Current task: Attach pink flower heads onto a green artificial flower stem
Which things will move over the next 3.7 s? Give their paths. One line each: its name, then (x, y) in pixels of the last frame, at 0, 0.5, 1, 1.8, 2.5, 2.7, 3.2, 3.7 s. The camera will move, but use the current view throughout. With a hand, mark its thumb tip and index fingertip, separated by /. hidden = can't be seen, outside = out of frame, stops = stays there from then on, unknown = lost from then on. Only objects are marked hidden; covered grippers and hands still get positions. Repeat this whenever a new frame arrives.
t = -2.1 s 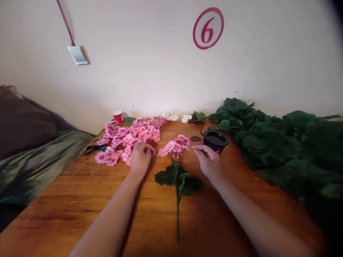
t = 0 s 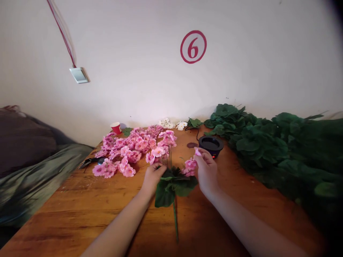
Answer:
green leafy stem with pink blossoms: (173, 181) (171, 181) (166, 181) (165, 178) (161, 175) stops
pink flower head cluster: (191, 166) (188, 164) (192, 169) (194, 167) (185, 177) (185, 181) stops
left hand: (168, 166)/(165, 172) (171, 164)/(165, 169) (166, 162)/(162, 167) (165, 164)/(164, 162) (181, 178)/(178, 179) (182, 179)/(180, 179) (179, 178)/(180, 175) (180, 179)/(177, 184)
right hand: (195, 155)/(195, 160) (193, 154)/(194, 159) (189, 157)/(192, 166) (191, 157)/(195, 166) (181, 163)/(179, 162) (179, 169)/(177, 162) (176, 165)/(174, 164) (178, 162)/(183, 169)

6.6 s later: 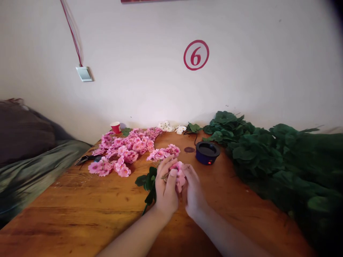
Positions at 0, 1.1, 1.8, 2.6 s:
left hand: (173, 170)/(177, 161) (173, 168)/(178, 158) (182, 171)/(185, 166) (183, 170)/(182, 157)

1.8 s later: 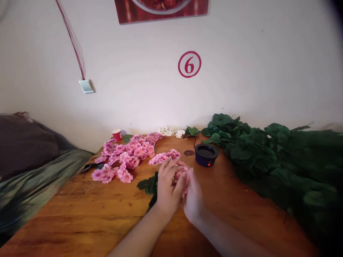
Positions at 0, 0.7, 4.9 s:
left hand: (182, 174)/(184, 168) (182, 173)/(181, 160) (181, 173)/(186, 178)

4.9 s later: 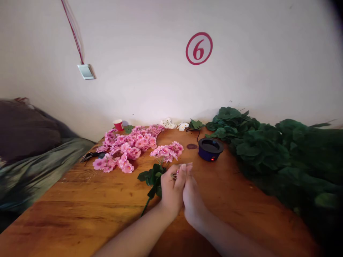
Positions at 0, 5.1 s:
pink flower head cluster: (180, 176) (184, 169)
left hand: (185, 166)/(189, 172) (185, 170)/(183, 156)

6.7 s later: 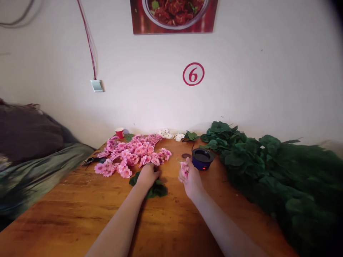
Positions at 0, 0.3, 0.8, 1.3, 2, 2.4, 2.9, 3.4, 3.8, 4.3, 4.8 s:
green leafy stem with pink blossoms: (152, 178) (152, 178) (151, 177) (157, 178) (161, 182) stops
pink flower head cluster: (185, 169) (183, 171) (183, 170) (184, 171) (203, 147) (205, 146) (201, 147) (210, 145) (209, 147) (204, 150) (203, 153)
left hand: (158, 172)/(157, 172) (157, 171)/(157, 169) (156, 170)/(157, 171) (162, 164)/(160, 166) (167, 174)/(164, 179) (166, 167)/(162, 177) (163, 165)/(162, 173) (163, 167)/(164, 170) (168, 173)/(165, 180) stops
right hand: (186, 156)/(184, 169) (185, 157)/(184, 170) (185, 157)/(183, 170) (186, 156)/(185, 169) (200, 135)/(200, 146) (203, 135)/(203, 147) (197, 134)/(198, 145) (206, 132)/(209, 145) (206, 137)/(208, 148) (204, 144)/(206, 150) (202, 146)/(204, 152)

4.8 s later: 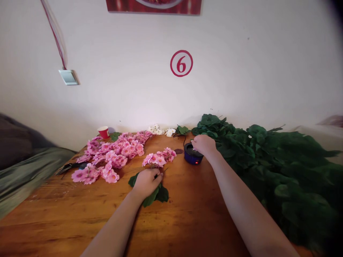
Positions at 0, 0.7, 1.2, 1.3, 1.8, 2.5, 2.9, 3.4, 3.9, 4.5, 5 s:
pink flower head cluster: (195, 148) (194, 148) (197, 135) (198, 133) (195, 136) (184, 175) (185, 174) stops
left hand: (161, 174)/(158, 181) (161, 174)/(158, 180) (161, 174)/(158, 181) (161, 174)/(158, 180) (164, 175)/(158, 181) (164, 182)/(160, 186) (164, 184)/(160, 188) stops
right hand: (193, 141)/(195, 147) (193, 140)/(195, 146) (199, 126)/(202, 137) (201, 124)/(205, 136) (197, 129)/(200, 140) (179, 166)/(186, 171) stops

